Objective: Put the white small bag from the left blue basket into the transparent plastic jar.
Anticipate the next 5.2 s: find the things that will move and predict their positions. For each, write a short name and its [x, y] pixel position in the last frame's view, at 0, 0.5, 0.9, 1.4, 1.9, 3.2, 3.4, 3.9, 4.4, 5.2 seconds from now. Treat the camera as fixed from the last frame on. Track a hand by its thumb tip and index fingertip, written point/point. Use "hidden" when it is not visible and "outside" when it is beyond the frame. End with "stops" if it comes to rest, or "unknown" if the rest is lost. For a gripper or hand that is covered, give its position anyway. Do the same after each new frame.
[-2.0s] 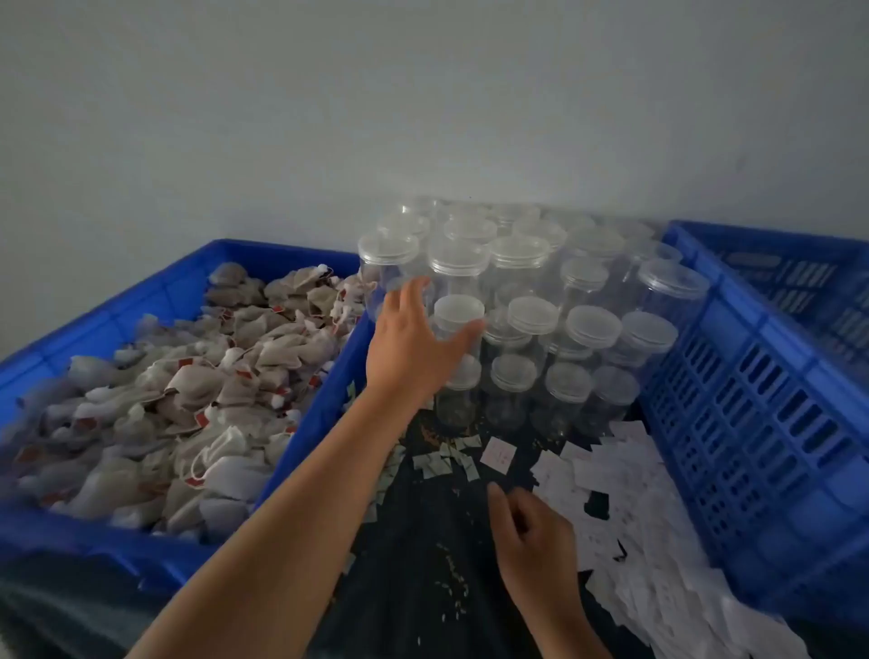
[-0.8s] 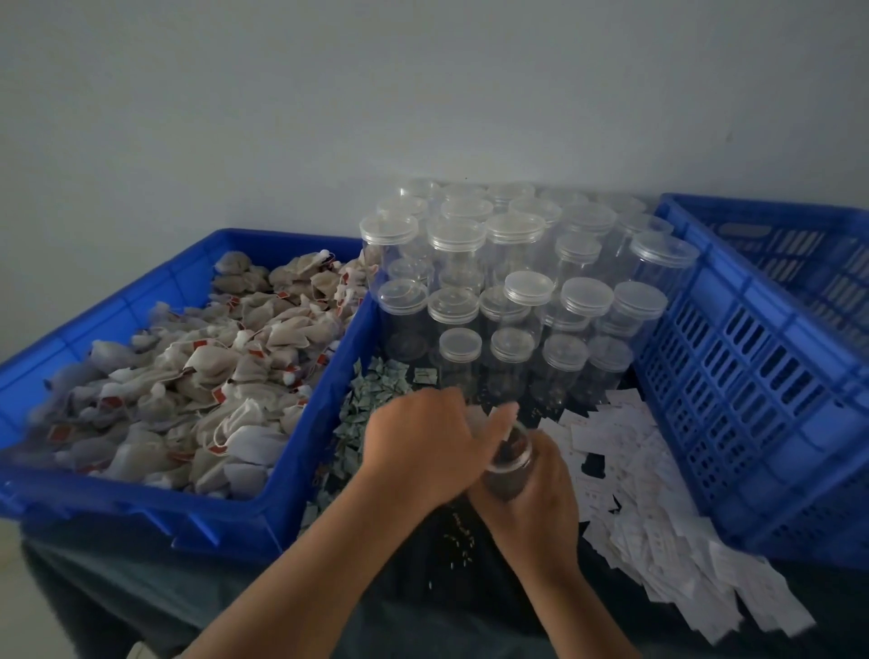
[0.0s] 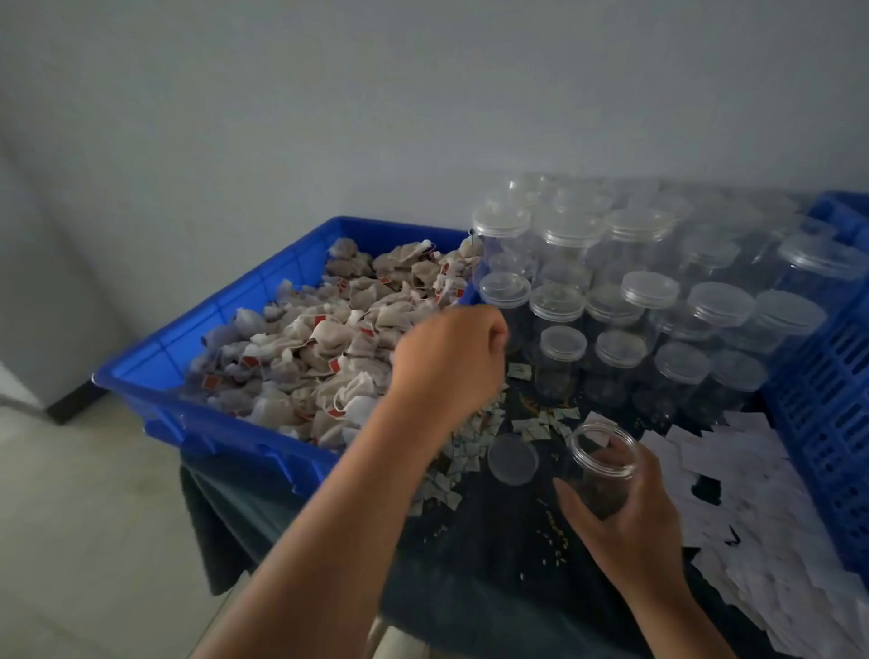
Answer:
bunch of white tea bags: hidden [383, 386] [438, 300] [599, 428] [592, 438] [611, 476] [599, 467] [592, 467] [589, 486] [599, 492]
small bunch of white tea bags: hidden hidden hidden hidden hidden hidden hidden [380, 385] [590, 428] [601, 459]
left hand: [494, 333]/[503, 331] [369, 383]/[368, 390] [440, 276]/[453, 289] [626, 459]/[592, 426] [586, 464]/[603, 434] [614, 432]/[586, 476] [601, 392]/[600, 421] [362, 398]/[357, 405] [586, 450]/[579, 414] [620, 456]/[605, 446]

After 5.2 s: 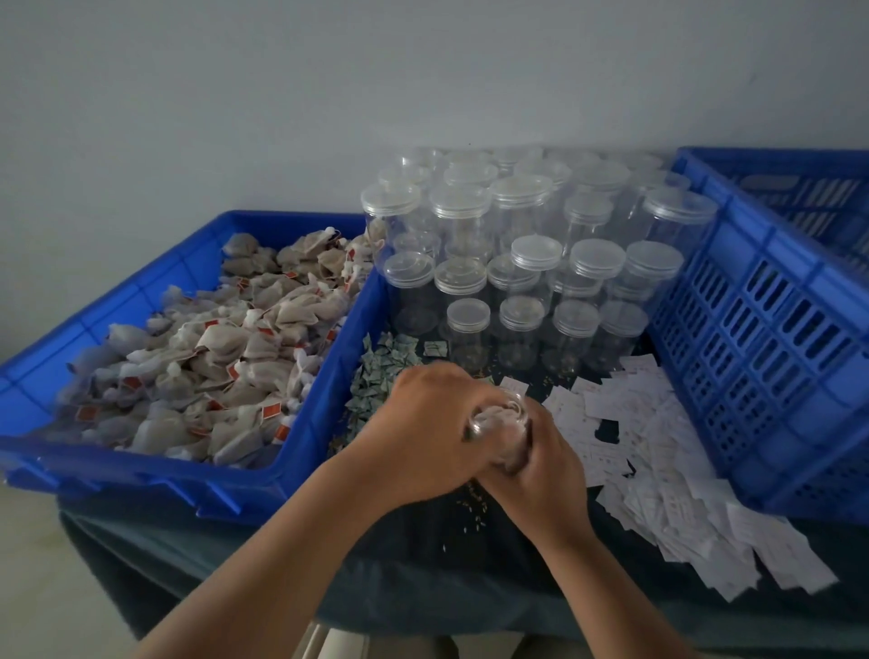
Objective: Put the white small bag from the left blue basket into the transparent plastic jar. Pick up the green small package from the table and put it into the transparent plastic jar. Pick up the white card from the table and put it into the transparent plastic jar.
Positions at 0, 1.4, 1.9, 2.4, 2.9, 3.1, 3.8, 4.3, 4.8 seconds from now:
clear plastic jar: [501, 435] [540, 439] [540, 436] [539, 446] [527, 444] [527, 443] [517, 459] [531, 482] [530, 479]
clear plastic jar lid: [432, 440] [432, 440] [432, 440] [434, 441] [436, 441] [437, 441] [501, 433] [521, 447] [528, 430]
bunch of white tea bags: [506, 452] [539, 455] [539, 452] [542, 462] [528, 463] [528, 462] [519, 472] hidden hidden
small bunch of white tea bags: [497, 421] [539, 427] [540, 424] hidden hidden hidden hidden hidden hidden
white paper card: [513, 387] [518, 386] [517, 339] [542, 420] [528, 431] [528, 430] hidden hidden hidden
left hand: [510, 416]/[501, 409] [515, 386]/[506, 382] [514, 340]/[511, 335] [544, 438]/[545, 407] [488, 373]/[489, 393] [465, 461]/[432, 419] [503, 433]/[510, 425] [557, 436]/[544, 452] [573, 439]/[568, 403]
right hand: [468, 452]/[508, 405] [502, 459]/[549, 412] [505, 455]/[549, 414] [500, 458]/[541, 418] [490, 467]/[532, 413] [492, 464]/[533, 412] [482, 481]/[504, 420] [494, 484]/[508, 465] [509, 465]/[516, 451]

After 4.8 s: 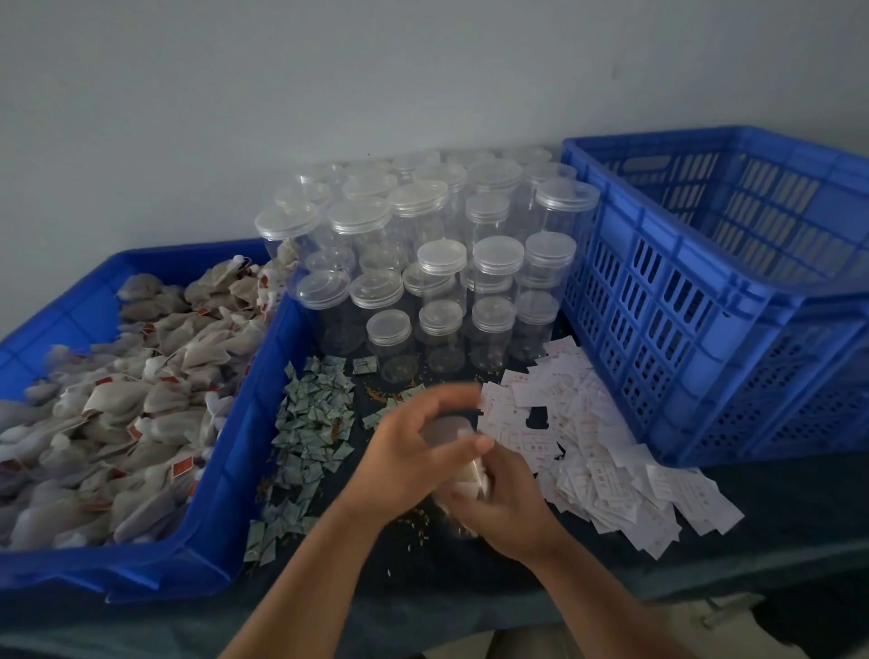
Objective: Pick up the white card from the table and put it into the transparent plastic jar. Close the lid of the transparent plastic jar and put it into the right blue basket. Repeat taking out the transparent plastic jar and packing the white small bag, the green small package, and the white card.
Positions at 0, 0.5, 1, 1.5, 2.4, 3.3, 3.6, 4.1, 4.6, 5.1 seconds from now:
clear plastic jar: [460, 482] [471, 476] [642, 324] [785, 232] hidden hidden hidden hidden hidden hidden
clear plastic jar lid: [447, 436] [457, 431] [685, 268] [806, 190] hidden hidden hidden hidden hidden hidden
clear plastic jar: [494, 280] [494, 280] [494, 280] [494, 280] [494, 280] [493, 277] [488, 345] [448, 447] [456, 435] [444, 464]
clear plastic jar lid: [498, 253] [498, 253] [498, 253] [498, 253] [498, 253] [494, 246] [502, 312] [444, 421] [450, 424] [426, 443]
left hand: [488, 437]/[482, 401] [487, 437]/[481, 405] [534, 211]/[596, 233] [772, 247]/[753, 293] [747, 232]/[748, 258] [443, 418]/[453, 426] [438, 413]/[447, 426] [482, 444]/[443, 374] [477, 411]/[452, 413] [458, 487]/[461, 380]
right hand: [438, 473]/[444, 458] [435, 476]/[441, 457] [601, 356]/[647, 228] [774, 241]/[808, 208] [721, 187]/[721, 198] [472, 274]/[493, 221] [464, 342]/[510, 269] [425, 445]/[428, 416] [422, 453]/[438, 424] [408, 476]/[442, 430]

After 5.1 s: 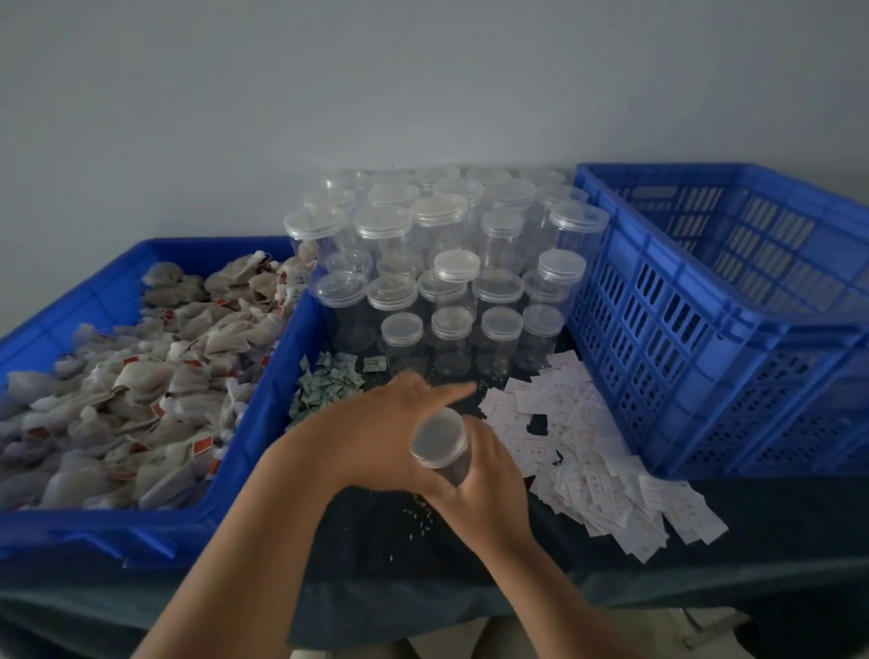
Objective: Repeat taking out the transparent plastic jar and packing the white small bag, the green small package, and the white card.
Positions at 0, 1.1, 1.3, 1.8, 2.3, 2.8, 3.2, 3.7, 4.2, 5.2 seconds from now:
clear plastic jar: [449, 462] [449, 449] [451, 448] [444, 452] [450, 464] [448, 459] [446, 455] [449, 460] [447, 456] [459, 447]
clear plastic jar lid: [439, 438] [398, 458] stops
bunch of white tea bags: hidden hidden [218, 379] [247, 291] [442, 396] [450, 443] [418, 392] [452, 453] [447, 460] [458, 448]
left hand: [466, 480]/[473, 382] [218, 411]/[234, 363] [215, 400]/[211, 398] [215, 272]/[245, 285] [419, 359]/[438, 378] [442, 430]/[423, 439] [417, 381]/[398, 384] [433, 444]/[414, 471] [414, 452]/[443, 473] [466, 414]/[456, 407]
right hand: [416, 470]/[450, 429] [417, 478]/[449, 428] [415, 477]/[446, 432] [410, 479]/[438, 437] [415, 475]/[443, 427] [414, 474]/[436, 448] [415, 474]/[442, 436] [417, 481]/[441, 448] [416, 479]/[441, 440] [424, 463]/[457, 430]

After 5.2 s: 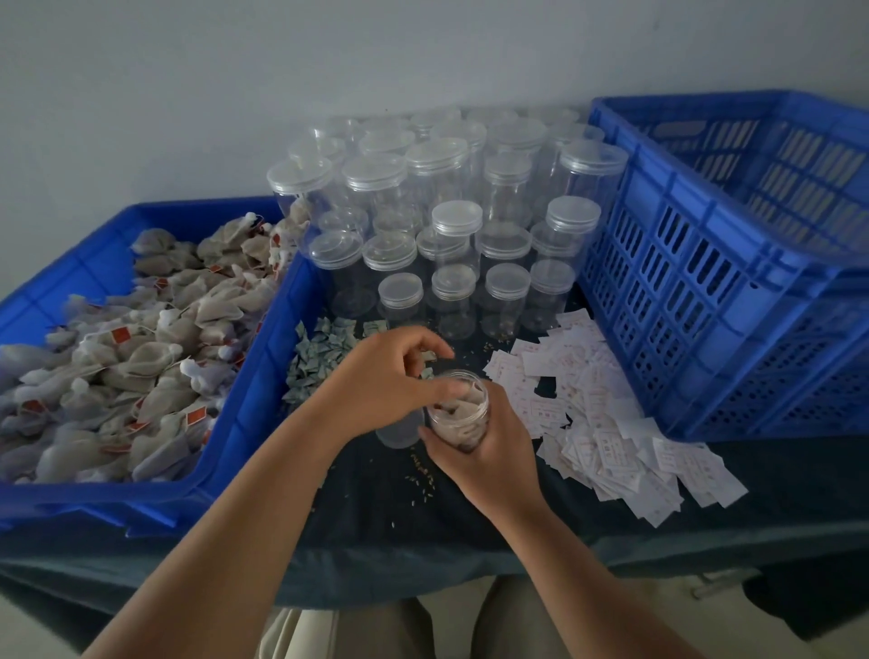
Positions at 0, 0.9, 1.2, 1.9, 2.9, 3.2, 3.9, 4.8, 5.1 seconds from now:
clear plastic jar: [459, 413] [477, 412] [473, 409] [463, 412] [450, 425] [450, 439] [456, 429] [470, 432] [485, 491]
clear plastic jar lid: [399, 428] [399, 428] [399, 428] [399, 428] [442, 409] [437, 417] [444, 399] [464, 390] [479, 428]
bunch of white tea bags: [459, 413] [478, 411] [475, 409] [464, 419] [458, 441] [456, 448] hidden [474, 435] [482, 498]
white paper card: hidden [539, 366] [500, 325] [462, 397] hidden hidden hidden hidden hidden
left hand: [466, 378]/[455, 370] [539, 369]/[528, 361] [490, 317]/[499, 317] [383, 342]/[400, 346] [485, 438]/[455, 376] [470, 448]/[476, 404] [493, 403]/[462, 358] [501, 403]/[466, 333] [507, 437]/[514, 375]
right hand: [423, 429]/[457, 395] [442, 424]/[475, 388] [434, 424]/[472, 384] [426, 431]/[463, 400] [415, 451]/[435, 404] [415, 459]/[429, 410] [416, 458]/[436, 411] [440, 441]/[448, 403] [463, 483]/[440, 457]

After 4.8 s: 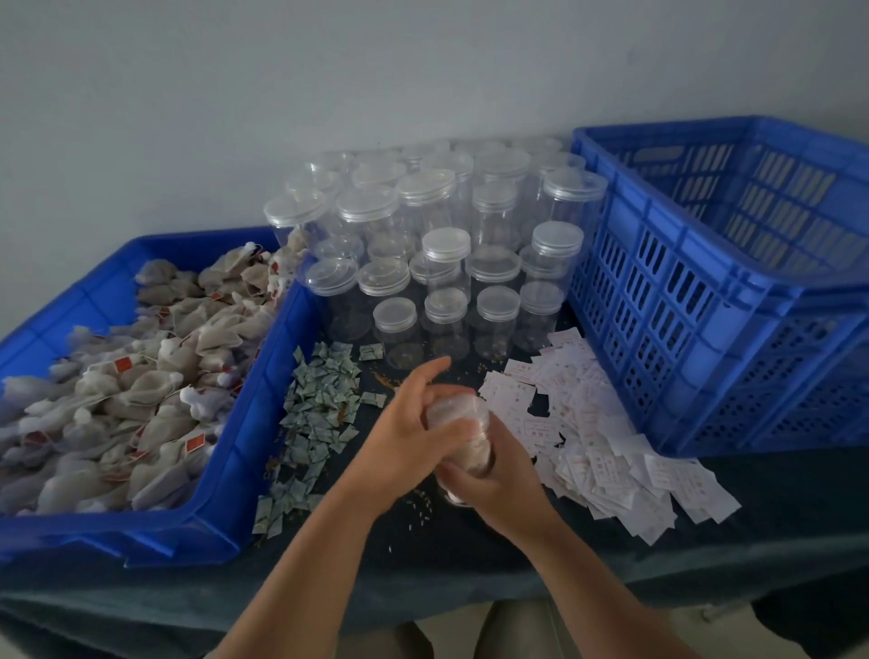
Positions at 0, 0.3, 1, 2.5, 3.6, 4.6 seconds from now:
clear plastic jar: [463, 455] [477, 515] [583, 416] hidden hidden hidden
clear plastic jar lid: [456, 414] [470, 452] [611, 354] hidden hidden hidden
bunch of white tea bags: [467, 458] [474, 522] [577, 430] hidden hidden hidden
clear plastic jar: [550, 266] [550, 266] [550, 266] [550, 266] [523, 299] [445, 432]
clear plastic jar lid: [557, 238] [557, 238] [557, 238] [557, 238] [521, 266] [406, 425]
left hand: [491, 427]/[457, 358] [496, 461]/[504, 399] [610, 292]/[645, 292] [776, 242]/[769, 287] [463, 344]/[441, 316] [395, 377]/[382, 404]
right hand: [434, 465]/[441, 427] [456, 508]/[433, 482] [557, 407]/[589, 311] [751, 259]/[760, 274] [493, 296]/[531, 266] [406, 466]/[445, 416]

